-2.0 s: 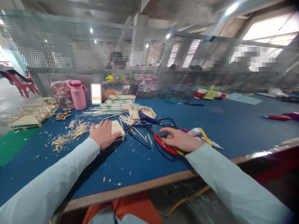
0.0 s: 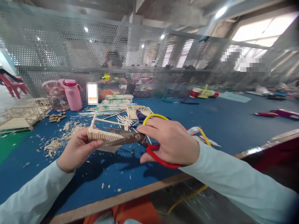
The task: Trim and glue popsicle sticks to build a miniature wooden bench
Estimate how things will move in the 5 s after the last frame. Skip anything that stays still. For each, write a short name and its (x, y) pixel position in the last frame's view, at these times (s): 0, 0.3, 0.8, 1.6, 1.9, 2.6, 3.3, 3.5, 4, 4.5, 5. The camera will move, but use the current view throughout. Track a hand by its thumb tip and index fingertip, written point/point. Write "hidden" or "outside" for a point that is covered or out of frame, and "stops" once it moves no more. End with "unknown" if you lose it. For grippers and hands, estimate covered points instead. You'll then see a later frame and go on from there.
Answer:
scissors with red and yellow handles: (144, 138) (143, 139) (143, 141) (139, 141) (139, 142) (145, 135) (138, 136) (135, 135) (136, 137) (135, 136) (134, 134)
left hand: (105, 141)/(105, 136) (104, 142)/(105, 136) (103, 142)/(101, 139) (104, 146)/(105, 142) (104, 146)/(103, 144) (105, 142)/(104, 138) (107, 145)/(110, 142) (108, 146)/(111, 141) (108, 147)/(111, 143) (108, 145)/(112, 142) (108, 145)/(111, 141)
right hand: (139, 161)/(137, 131) (136, 160)/(136, 133) (137, 161)/(137, 139) (133, 162)/(134, 134) (133, 163)/(136, 138) (141, 153)/(140, 130) (135, 153)/(135, 132) (134, 156)/(132, 131) (138, 161)/(129, 131) (134, 156)/(131, 132) (135, 154)/(131, 130)

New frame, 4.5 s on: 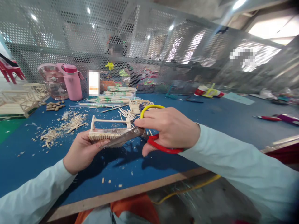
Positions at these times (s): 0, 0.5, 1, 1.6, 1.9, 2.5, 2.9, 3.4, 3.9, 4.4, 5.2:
scissors with red and yellow handles: (142, 133) (141, 130) (140, 131) (140, 130) (149, 117) (153, 128) (148, 123) (146, 122) (138, 121) (138, 122) (136, 121)
left hand: (111, 140)/(115, 137) (111, 140)/(114, 136) (113, 140)/(117, 135) (110, 139)/(114, 134) (107, 134)/(108, 132) (104, 133)/(108, 130) (104, 130)/(108, 127) (105, 130)/(109, 126) (106, 131)/(110, 127) stops
right hand: (141, 154)/(137, 127) (142, 152)/(137, 125) (139, 149)/(136, 127) (139, 152)/(137, 124) (147, 146)/(139, 113) (151, 145)/(146, 122) (147, 137)/(142, 118) (145, 134)/(140, 117) (137, 137)/(132, 117) (138, 139)/(132, 119) (138, 140)/(129, 121)

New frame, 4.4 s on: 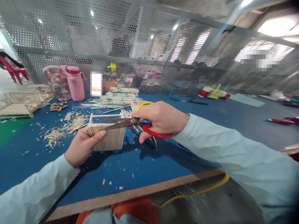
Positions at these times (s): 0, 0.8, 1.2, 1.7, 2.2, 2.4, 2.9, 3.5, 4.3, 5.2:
scissors with red and yellow handles: (138, 123) (136, 122) (135, 122) (137, 124) (133, 122) (132, 122) (137, 122) (135, 122) (133, 122) (141, 120)
right hand: (138, 140)/(133, 120) (138, 141)/(129, 122) (138, 143)/(126, 120) (136, 141)/(129, 123) (132, 140)/(126, 119) (131, 140)/(128, 121) (136, 140)/(131, 120) (134, 139)/(131, 122) (131, 138)/(130, 122) (139, 138)/(132, 117)

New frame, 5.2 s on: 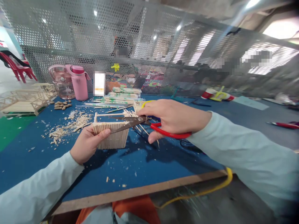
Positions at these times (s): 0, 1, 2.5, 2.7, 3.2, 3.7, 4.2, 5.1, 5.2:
scissors with red and yellow handles: (146, 121) (144, 121) hidden (146, 107) (142, 113) (155, 126) (148, 134) (151, 135) (150, 135)
miniature wooden stick bench: (112, 133) (112, 132) (127, 144) (122, 142) (116, 136) (116, 137) (115, 139) stops
left hand: (111, 130)/(114, 126) (111, 129)/(115, 125) (128, 134)/(126, 123) (122, 130)/(122, 129) (116, 126)/(108, 124) (107, 129)/(112, 120) (110, 137)/(110, 126) (106, 134)/(108, 125) (105, 134)/(108, 125)

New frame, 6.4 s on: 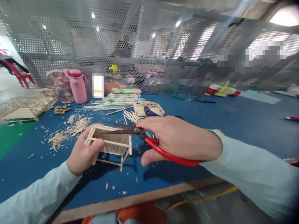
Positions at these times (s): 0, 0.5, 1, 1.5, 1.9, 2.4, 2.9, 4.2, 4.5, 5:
scissors with red and yellow handles: (143, 134) (142, 134) (138, 133) (148, 129) (143, 136) (145, 136) (142, 134) (141, 138) (139, 140) (140, 142)
miniature wooden stick bench: (110, 143) (113, 145) (115, 145) (113, 142) (113, 144) (113, 144) (114, 144) (112, 151) stops
left hand: (101, 138)/(105, 128) (107, 142)/(108, 131) (109, 142)/(109, 132) (111, 139)/(110, 132) (108, 138)/(108, 138) (108, 137)/(108, 138) (109, 137)/(109, 137) (106, 145)/(108, 142) (104, 147)/(109, 143) (104, 148)/(110, 145)
right hand: (139, 164)/(139, 134) (140, 168)/(135, 132) (134, 166)/(136, 137) (142, 159)/(138, 130) (145, 170)/(139, 133) (144, 168)/(139, 138) (141, 169)/(137, 133) (142, 183)/(133, 133) (138, 182)/(134, 133) (139, 176)/(135, 133)

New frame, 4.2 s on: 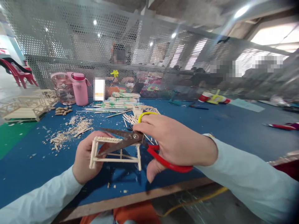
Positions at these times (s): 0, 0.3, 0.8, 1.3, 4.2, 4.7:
scissors with red and yellow handles: (143, 139) (141, 140) (142, 142) (142, 142) (142, 128) (142, 128)
miniature wooden stick bench: (115, 151) (114, 151) (115, 153) (116, 154) (78, 132) (93, 122)
left hand: (110, 145)/(112, 142) (108, 147)/(112, 143) (108, 148)/(113, 145) (107, 148)/(115, 144) (84, 113)/(90, 120) (85, 116)/(91, 115)
right hand: (143, 178)/(135, 135) (140, 177)/(135, 135) (140, 172)/(136, 135) (140, 167)/(139, 136) (116, 139)/(121, 139) (123, 140)/(122, 142)

